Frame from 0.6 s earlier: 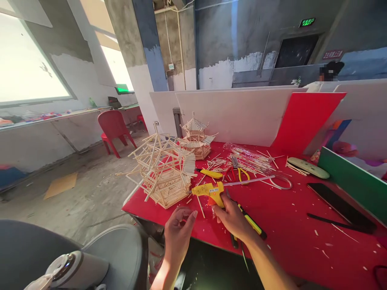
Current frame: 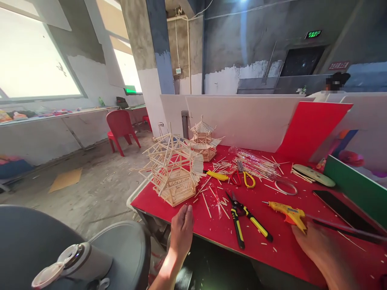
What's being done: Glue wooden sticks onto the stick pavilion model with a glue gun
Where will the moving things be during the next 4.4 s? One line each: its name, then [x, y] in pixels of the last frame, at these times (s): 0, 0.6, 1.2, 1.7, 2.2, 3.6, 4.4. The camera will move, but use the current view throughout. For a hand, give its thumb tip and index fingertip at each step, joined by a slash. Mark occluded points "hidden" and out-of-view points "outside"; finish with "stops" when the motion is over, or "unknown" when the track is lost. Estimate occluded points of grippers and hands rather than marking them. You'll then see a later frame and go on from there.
yellow hot glue gun: [253, 202] [286, 213] stops
thin wooden stick: hidden hidden hidden hidden hidden [199, 183] [188, 180]
left hand: [191, 207]/[191, 222] [189, 216]/[199, 219] [165, 198]/[164, 192] [168, 198]/[165, 194] [170, 194]/[167, 190] [191, 181]/[194, 185] [195, 176]/[195, 180]

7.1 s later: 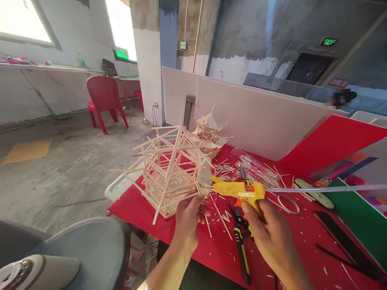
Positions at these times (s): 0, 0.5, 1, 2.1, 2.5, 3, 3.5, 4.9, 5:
yellow hot glue gun: [243, 191] [238, 193] [237, 193] [242, 201] [243, 200] [244, 200] [252, 197] [232, 185] [231, 185]
right hand: [246, 207]/[243, 202] [240, 211]/[244, 202] [240, 209]/[242, 202] [246, 219]/[246, 210] [246, 218]/[247, 210] [246, 216]/[249, 210] [251, 214]/[253, 205] [239, 198]/[237, 189] [239, 198]/[236, 187]

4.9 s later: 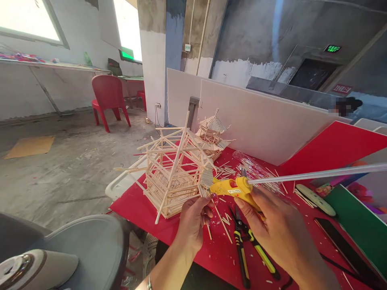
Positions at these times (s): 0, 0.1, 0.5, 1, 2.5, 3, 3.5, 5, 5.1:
yellow hot glue gun: [236, 188] [235, 188] [231, 186] [230, 186] [232, 189] [236, 197] [235, 194] [238, 198] [239, 199]
right hand: [241, 201]/[239, 191] [241, 200]/[239, 190] [240, 198]/[235, 185] [240, 197]/[235, 183] [241, 203]/[238, 189] [242, 211]/[242, 201] [241, 209]/[242, 199] [243, 215]/[244, 204] [243, 215]/[244, 203]

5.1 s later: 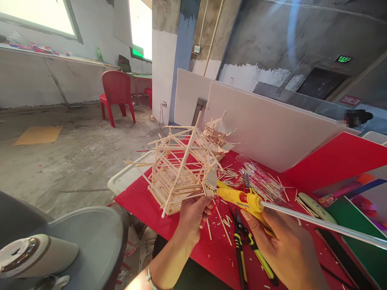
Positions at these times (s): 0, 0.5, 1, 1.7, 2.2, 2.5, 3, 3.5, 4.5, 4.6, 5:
yellow hot glue gun: [244, 200] [245, 202] [238, 199] [233, 198] [231, 190] [224, 184] [219, 178] [217, 177] [215, 176] stops
right hand: [248, 216]/[249, 205] [248, 219]/[248, 207] [242, 215]/[241, 202] [238, 215]/[238, 196] [240, 204]/[239, 190] [236, 193]/[234, 184] [234, 185]/[228, 178] [233, 184]/[228, 178] stops

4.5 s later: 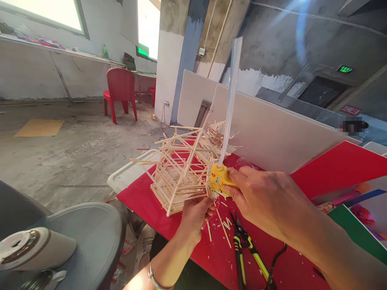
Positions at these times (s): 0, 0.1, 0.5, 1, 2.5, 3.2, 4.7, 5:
yellow hot glue gun: [220, 177] [220, 177] [218, 177] [218, 177] [224, 178] [258, 215] [246, 208] [245, 209]
thin wooden stick: [198, 196] [198, 196] [198, 196] [198, 196] [199, 193] [207, 194] [206, 194] hidden
left hand: [213, 200]/[214, 205] [213, 200]/[214, 205] [213, 199]/[214, 205] [214, 199]/[214, 206] [216, 196]/[212, 201] [219, 194]/[215, 199] [217, 195]/[215, 204] [223, 211]/[220, 218]
right hand: [238, 185]/[231, 180] [238, 185]/[231, 180] [236, 185]/[230, 180] [239, 185]/[231, 180] [241, 188]/[239, 185] [257, 226]/[250, 222] [249, 217]/[238, 217] [249, 219]/[237, 219]

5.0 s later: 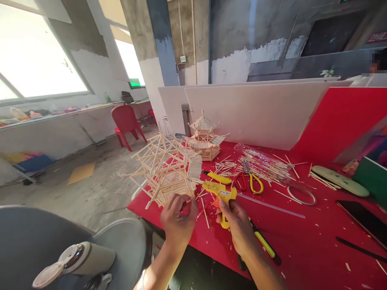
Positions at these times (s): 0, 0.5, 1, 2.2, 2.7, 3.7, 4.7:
yellow hot glue gun: [222, 193] [223, 194] [222, 195] [223, 195] [222, 195] [222, 197] [223, 201]
left hand: [195, 199]/[193, 206] [198, 188]/[197, 184] [196, 186]/[196, 184] [196, 188]/[197, 187] [196, 188]/[198, 188] [190, 185]/[192, 185] [211, 211]/[216, 211]
right hand: [221, 201]/[219, 204] [225, 202]/[220, 207] [222, 204]/[219, 212] [223, 204]/[219, 212] [223, 204]/[219, 210] [224, 204]/[219, 211] [219, 214]/[219, 208]

